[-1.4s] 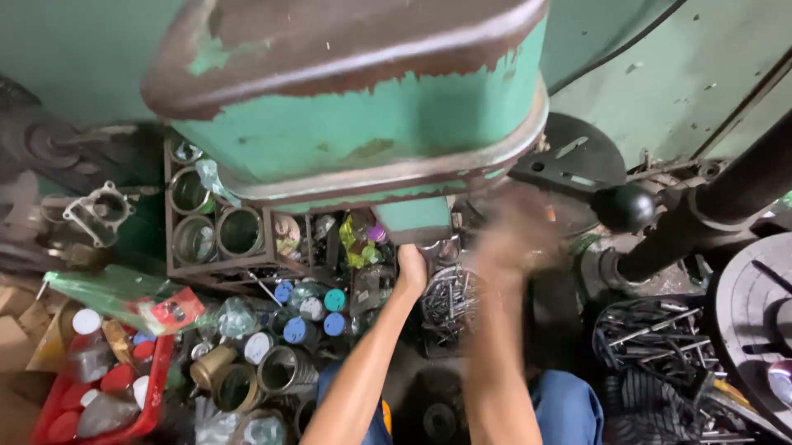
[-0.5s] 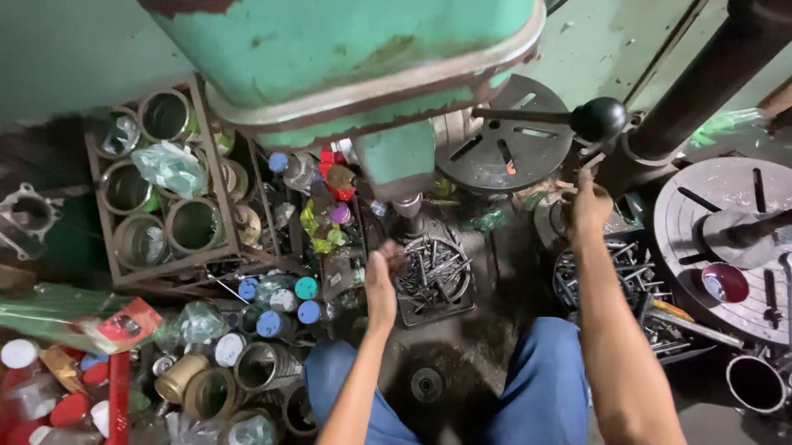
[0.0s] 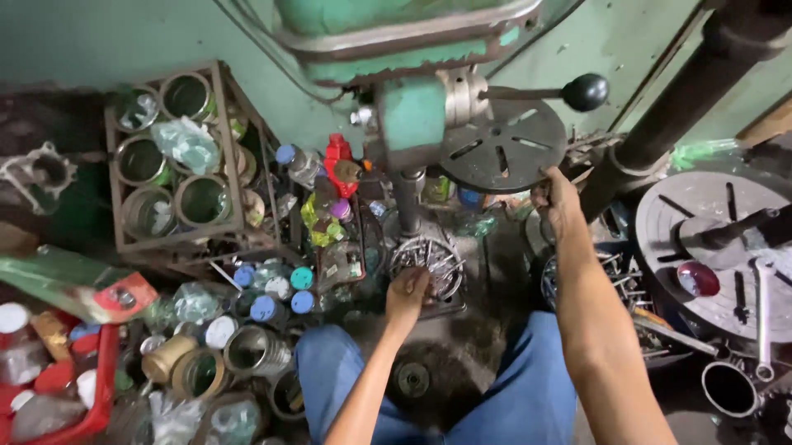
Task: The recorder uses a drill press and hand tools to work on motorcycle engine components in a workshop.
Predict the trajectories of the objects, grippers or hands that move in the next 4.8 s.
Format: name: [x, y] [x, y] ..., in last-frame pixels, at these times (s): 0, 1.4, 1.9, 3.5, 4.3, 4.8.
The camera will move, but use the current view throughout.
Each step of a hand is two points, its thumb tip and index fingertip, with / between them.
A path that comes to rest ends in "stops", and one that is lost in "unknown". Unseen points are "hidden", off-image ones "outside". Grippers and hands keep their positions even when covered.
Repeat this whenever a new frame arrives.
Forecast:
round slotted drill press table: [501, 140] [411, 212] [406, 237] [406, 237] [412, 228] [437, 232]
small T-shaped chuck key: [542, 198] hidden [399, 256] stops
left hand: [424, 270]/[428, 269] [336, 222]/[304, 195] [478, 115]/outside unknown
right hand: [543, 162]/[545, 170] [420, 261]/[408, 242] [465, 164]/[465, 148] [485, 173]/[484, 160] [441, 396]/[436, 381] unknown

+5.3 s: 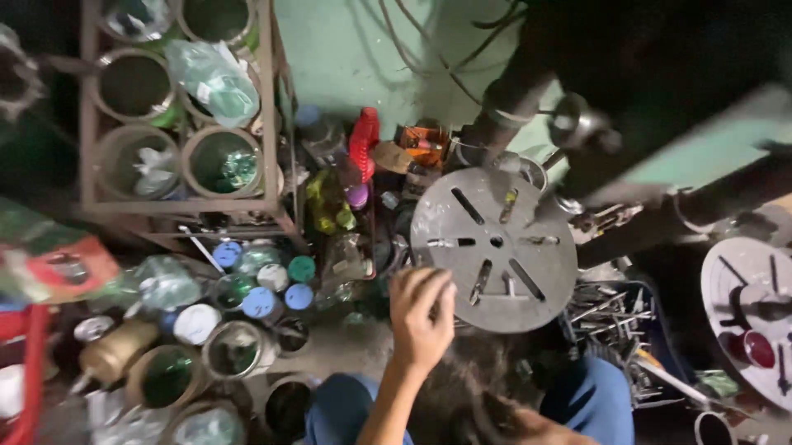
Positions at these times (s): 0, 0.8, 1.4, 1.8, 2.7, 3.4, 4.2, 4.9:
round slotted drill press table: [495, 247] [495, 247] [491, 259] [511, 254] [525, 254] stops
round toothed clutch gear: [501, 417] [481, 259] [488, 252] [519, 250] [536, 254] [537, 253] [510, 246] [511, 247]
drill press feed lever with black ball knob: outside outside outside outside outside [764, 150] [754, 203] [754, 200]
left hand: [451, 284]/[449, 273] [442, 301]/[408, 247] [488, 292]/[464, 211] [528, 285]/[492, 215] [538, 269]/[498, 209] [535, 119]/[524, 86] [522, 288]/[493, 208] [515, 291]/[478, 217]
right hand: outside/[571, 409] [484, 312]/[523, 248] [549, 301]/[547, 283] [579, 284]/[572, 268] [703, 297]/[699, 287] [727, 156]/[724, 173] [720, 225]/[695, 215] [715, 212]/[686, 210]

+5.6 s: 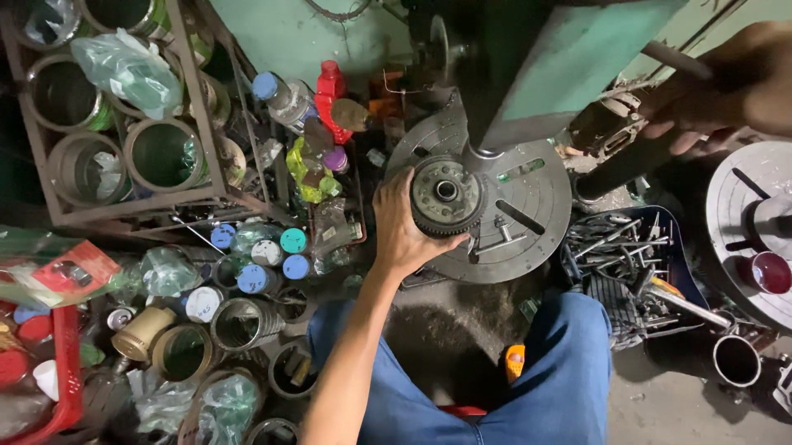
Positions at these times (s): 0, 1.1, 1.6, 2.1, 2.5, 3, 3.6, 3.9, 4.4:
drill press feed lever with black ball knob: [736, 89] [712, 119] [709, 130] [706, 143] [703, 147] [697, 150] [699, 155] stops
right hand: [673, 102]/[647, 115] [671, 134]/[646, 116] [667, 151]/[645, 149] [655, 150]/[642, 151] [649, 152]/[645, 153] [651, 152]/[646, 151] [655, 156]/[650, 148] [666, 156]/[646, 150] [667, 156]/[646, 146]

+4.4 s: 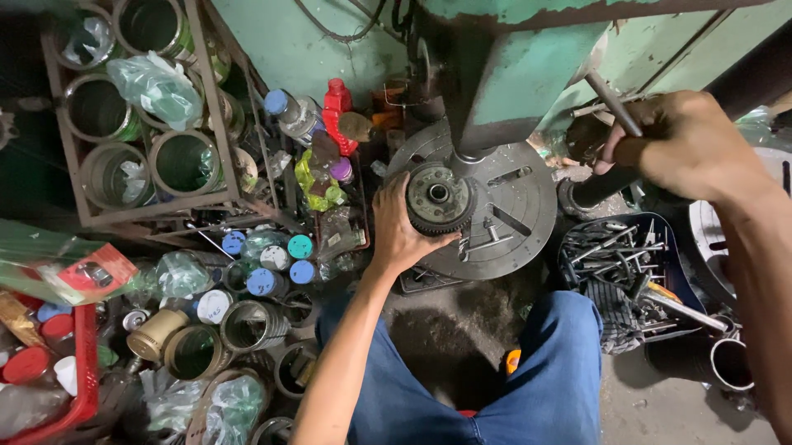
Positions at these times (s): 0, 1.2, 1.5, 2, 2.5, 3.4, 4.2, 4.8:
round toothed clutch gear: [438, 198] [420, 197] [413, 199] [425, 204] [407, 210] [437, 207] [436, 198] [434, 199]
silver combination wrench: hidden outside outside [647, 312] [544, 193] [501, 179] [514, 197] [514, 197]
drill press feed lever with black ball knob: [656, 151] outside outside outside outside outside [757, 69] [665, 125]
left hand: [458, 236]/[405, 172] [433, 236]/[404, 182] [426, 236]/[394, 179] [439, 240]/[394, 184] [417, 251]/[372, 186] [451, 245]/[399, 175] [457, 241]/[405, 171] [452, 238]/[404, 171]
right hand: [637, 154]/[619, 146] [732, 337]/[737, 341] [773, 349]/[786, 365] [662, 346]/[660, 327] [574, 224]/[568, 210] [508, 195]/[511, 177] [667, 51]/[668, 65] [632, 150]/[608, 147]

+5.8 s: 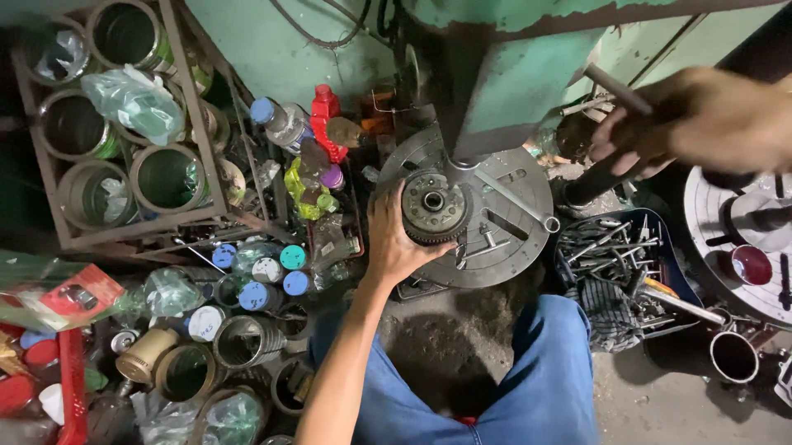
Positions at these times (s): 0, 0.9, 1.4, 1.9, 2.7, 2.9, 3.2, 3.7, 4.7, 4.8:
drill press feed lever with black ball knob: [676, 127] [677, 115] [664, 149] [659, 153] [657, 152] [671, 131] [658, 159] [655, 160] [649, 162] [648, 162]
right hand: [621, 137]/[601, 142] [643, 150]/[604, 142] [627, 155]/[618, 158] [629, 160]/[619, 168] [619, 157]/[610, 162] [632, 144]/[625, 150] [617, 171]/[622, 166] [628, 163]/[620, 171] [624, 161]/[614, 168] [625, 163]/[614, 169]

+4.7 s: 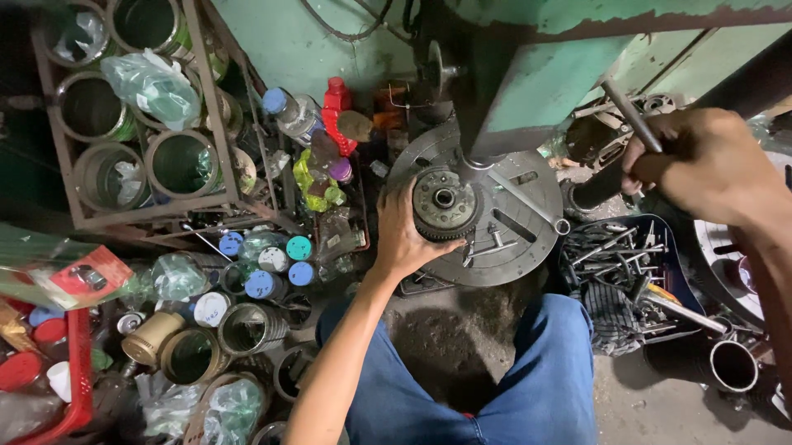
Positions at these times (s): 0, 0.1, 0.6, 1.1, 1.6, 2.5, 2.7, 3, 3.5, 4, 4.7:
round toothed clutch gear: [444, 203] [444, 203] [443, 203] [444, 203] [448, 199] [419, 211] [433, 205] [445, 203] [432, 218] [422, 223] [448, 209]
silver combination wrench: [527, 199] [527, 199] [527, 199] [527, 199] [511, 185] [518, 201] [529, 188] [494, 182] [502, 190] [510, 204] [496, 187]
drill press feed lever with black ball knob: [671, 166] [670, 165] [670, 167] [670, 169] outside stops
left hand: [462, 242]/[414, 175] [462, 242]/[413, 174] [462, 243]/[413, 175] [463, 242]/[414, 175] [464, 241]/[419, 174] [429, 253]/[385, 185] [459, 246]/[400, 186] [460, 242]/[412, 176] [448, 252]/[401, 187] [435, 261]/[393, 191] [469, 245]/[416, 178]
right hand: [643, 164]/[632, 171] [644, 166]/[631, 171] [646, 165]/[628, 169] [647, 165]/[629, 168] [532, 221]/[554, 177] [568, 225]/[563, 208] [549, 220]/[547, 198] [527, 204]/[527, 187] [542, 220]/[553, 185] [576, 232]/[560, 211] [542, 209]/[542, 200]

